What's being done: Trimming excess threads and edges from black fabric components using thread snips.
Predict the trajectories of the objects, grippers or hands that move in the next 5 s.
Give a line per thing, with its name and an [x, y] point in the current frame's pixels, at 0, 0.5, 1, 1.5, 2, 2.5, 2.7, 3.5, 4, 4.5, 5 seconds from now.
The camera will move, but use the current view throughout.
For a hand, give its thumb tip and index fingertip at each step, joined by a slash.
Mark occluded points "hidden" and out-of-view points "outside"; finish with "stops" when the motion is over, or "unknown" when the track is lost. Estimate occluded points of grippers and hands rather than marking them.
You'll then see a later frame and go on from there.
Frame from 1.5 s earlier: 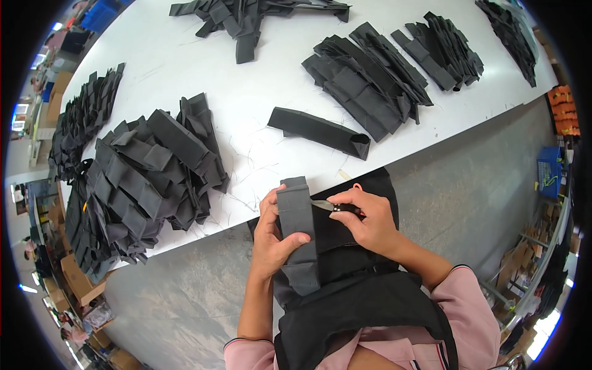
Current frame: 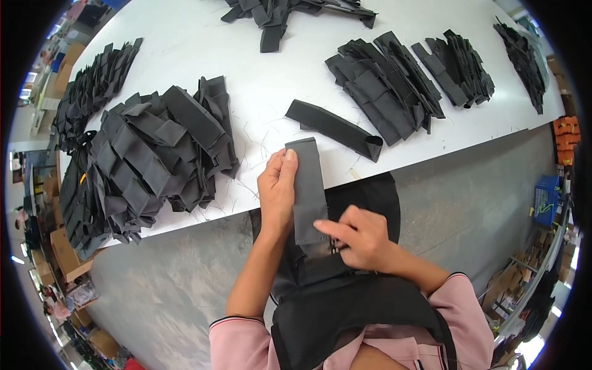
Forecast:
thread snips with orange cord: [329, 248] [339, 187] [349, 196] [345, 196] [333, 195] [338, 182] [347, 205] [352, 204] [341, 206] stops
dark gray stitched fabric strap: [309, 199] [309, 182] [310, 190] [310, 192] [308, 192] [304, 187] [303, 185] [305, 189] [308, 197] [308, 197] [310, 201]
left hand: [289, 155]/[299, 164] [319, 205]/[315, 192] [310, 195]/[306, 194] [312, 197]/[308, 196] [315, 198]/[311, 199] [306, 190]/[303, 194] [298, 186]/[292, 198] [292, 174]/[303, 184] [297, 178]/[306, 187] [299, 178]/[298, 198] [304, 184]/[309, 188]
right hand: [339, 239]/[322, 226] [326, 201]/[330, 201] [349, 204]/[353, 187] [346, 200]/[348, 187] [336, 201]/[337, 187] [341, 191]/[343, 172] [336, 212]/[328, 187] [347, 210]/[351, 195] [340, 214]/[340, 195] [341, 213]/[341, 197] [348, 214]/[343, 199]

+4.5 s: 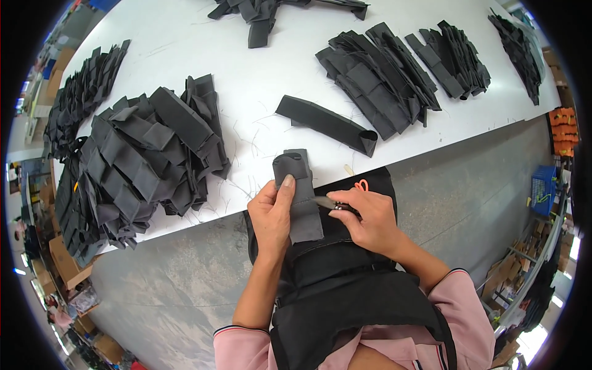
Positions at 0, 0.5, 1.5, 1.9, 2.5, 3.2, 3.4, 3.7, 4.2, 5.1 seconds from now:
thread snips with orange cord: [335, 205] [336, 203] [338, 204] [338, 205] [338, 206] [342, 202] [341, 204] [338, 210] [329, 217] [340, 212]
dark gray stitched fabric strap: [301, 196] [303, 201] [303, 202] [305, 203] [307, 204] [308, 202] [307, 202] [306, 202] [310, 203] [314, 207]
left hand: [290, 177]/[290, 198] [296, 184]/[301, 187] [295, 181]/[299, 192] [300, 187]/[300, 193] [301, 187]/[303, 192] [300, 185]/[302, 188] [298, 185]/[302, 190] [297, 183]/[302, 185] [303, 186]/[307, 186] [307, 189]/[311, 187]
right hand: [336, 212]/[335, 195] [342, 213]/[336, 197] [341, 214]/[334, 208] [345, 212]/[340, 198] [342, 213]/[336, 209] [347, 215]/[341, 203] [345, 213]/[340, 202] [343, 218]/[340, 201] [336, 225]/[332, 208] [347, 224]/[345, 206]

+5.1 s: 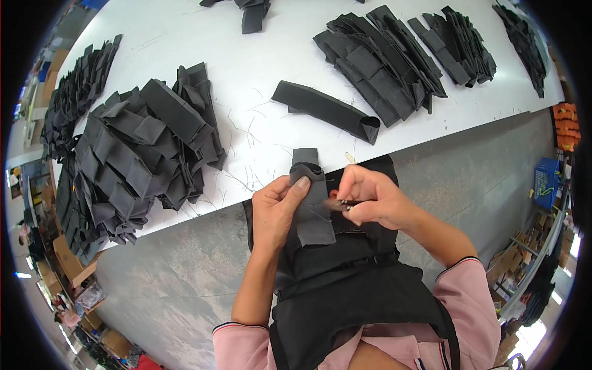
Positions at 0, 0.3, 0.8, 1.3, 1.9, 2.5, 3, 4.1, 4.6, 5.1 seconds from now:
left hand: [305, 179]/[309, 177] [305, 176]/[310, 177] [300, 177]/[306, 179] [304, 179]/[308, 181] [305, 178]/[309, 181] [305, 177]/[310, 180] [289, 172]/[298, 171] [293, 178]/[298, 180] stops
right hand: [347, 217]/[345, 198] [346, 216]/[352, 201] [340, 215]/[345, 200] [338, 216]/[342, 200] [342, 217]/[346, 203] [338, 216]/[344, 205] [350, 209]/[354, 192] [327, 209]/[333, 203] [339, 210]/[339, 200] [335, 212]/[334, 202]

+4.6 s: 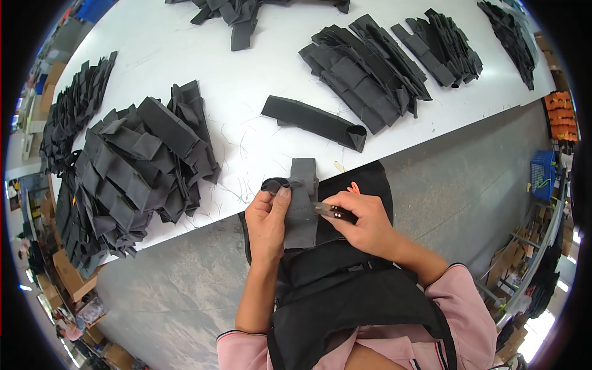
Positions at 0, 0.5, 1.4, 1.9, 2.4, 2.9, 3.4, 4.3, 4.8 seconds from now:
thread snips with orange cord: [335, 213] [321, 217] [323, 220] [327, 212] [342, 187] [322, 174] [322, 263] [322, 185] [341, 181]
dark gray stitched fabric strap: [301, 203] [301, 202] [294, 208] [295, 206] [291, 194] [285, 177] [275, 182] [269, 178] [140, 187]
left hand: [286, 188]/[289, 186] [287, 187]/[291, 188] [273, 184]/[285, 196] [275, 187]/[284, 188] [285, 206]/[281, 202] [293, 225]/[286, 237] [280, 221]/[272, 229] [254, 197]/[240, 162] [147, 218]/[141, 199]
right hand: [330, 217]/[329, 207] [326, 219]/[324, 209] [326, 227]/[324, 209] [327, 223]/[324, 208] [339, 203]/[337, 186] [309, 181]/[304, 184] [315, 254]/[299, 252] [309, 194]/[300, 191] [323, 188]/[313, 189]

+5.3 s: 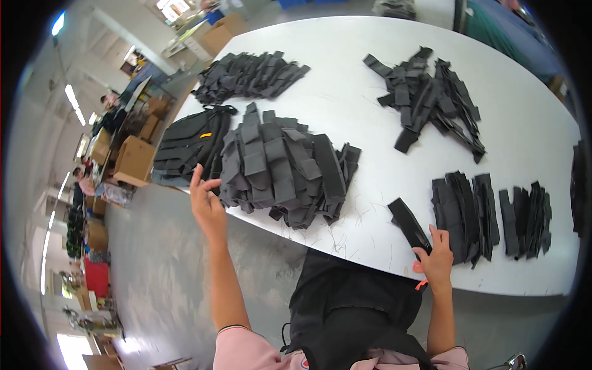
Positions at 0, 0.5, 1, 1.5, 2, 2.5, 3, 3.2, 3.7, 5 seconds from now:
thread snips with orange cord: [414, 258] [426, 237] [383, 235] [354, 225] [379, 233] [408, 232] [397, 243] [406, 256] [460, 266] [408, 281]
black looped fabric strap: [411, 228] [412, 228] [366, 221] [338, 220] [361, 234] [385, 234] [376, 250] [380, 265] [397, 272] [375, 287]
left hand: [210, 198]/[218, 183] [380, 256]/[377, 236] [367, 231]/[366, 214] [340, 232]/[335, 213] [348, 238]/[351, 237] [374, 241]/[377, 232] [372, 227]/[376, 237] [380, 230]/[382, 244] [404, 234]/[401, 255] [385, 242]/[388, 266]
right hand: [420, 249]/[432, 228] [414, 245]/[416, 227] [370, 244]/[374, 227] [346, 230]/[348, 210] [375, 242]/[374, 231] [396, 244]/[398, 228] [386, 258]/[383, 244] [394, 261]/[403, 242] [442, 260]/[443, 264] [410, 286]/[410, 274]

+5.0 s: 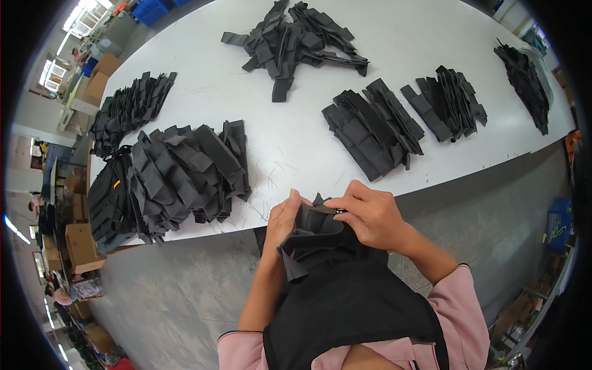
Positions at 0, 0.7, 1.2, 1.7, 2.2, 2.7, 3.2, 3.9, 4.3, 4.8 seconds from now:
thread snips with orange cord: [335, 212] [356, 197] [331, 220] [324, 225] [326, 228] [321, 237] [319, 233] [340, 235] [336, 223] hidden
black looped fabric strap: [310, 233] [317, 233] [311, 234] [308, 238] [305, 242] [302, 248] [301, 247] [320, 206] [292, 203] [289, 198]
right hand: [342, 215]/[332, 204] [338, 217]/[338, 209] [341, 228]/[334, 213] [337, 230]/[328, 218] [340, 231]/[332, 221] [334, 239]/[329, 230] [334, 239]/[328, 228] [342, 221]/[333, 217] [339, 229]/[334, 210] [335, 226]/[325, 212]

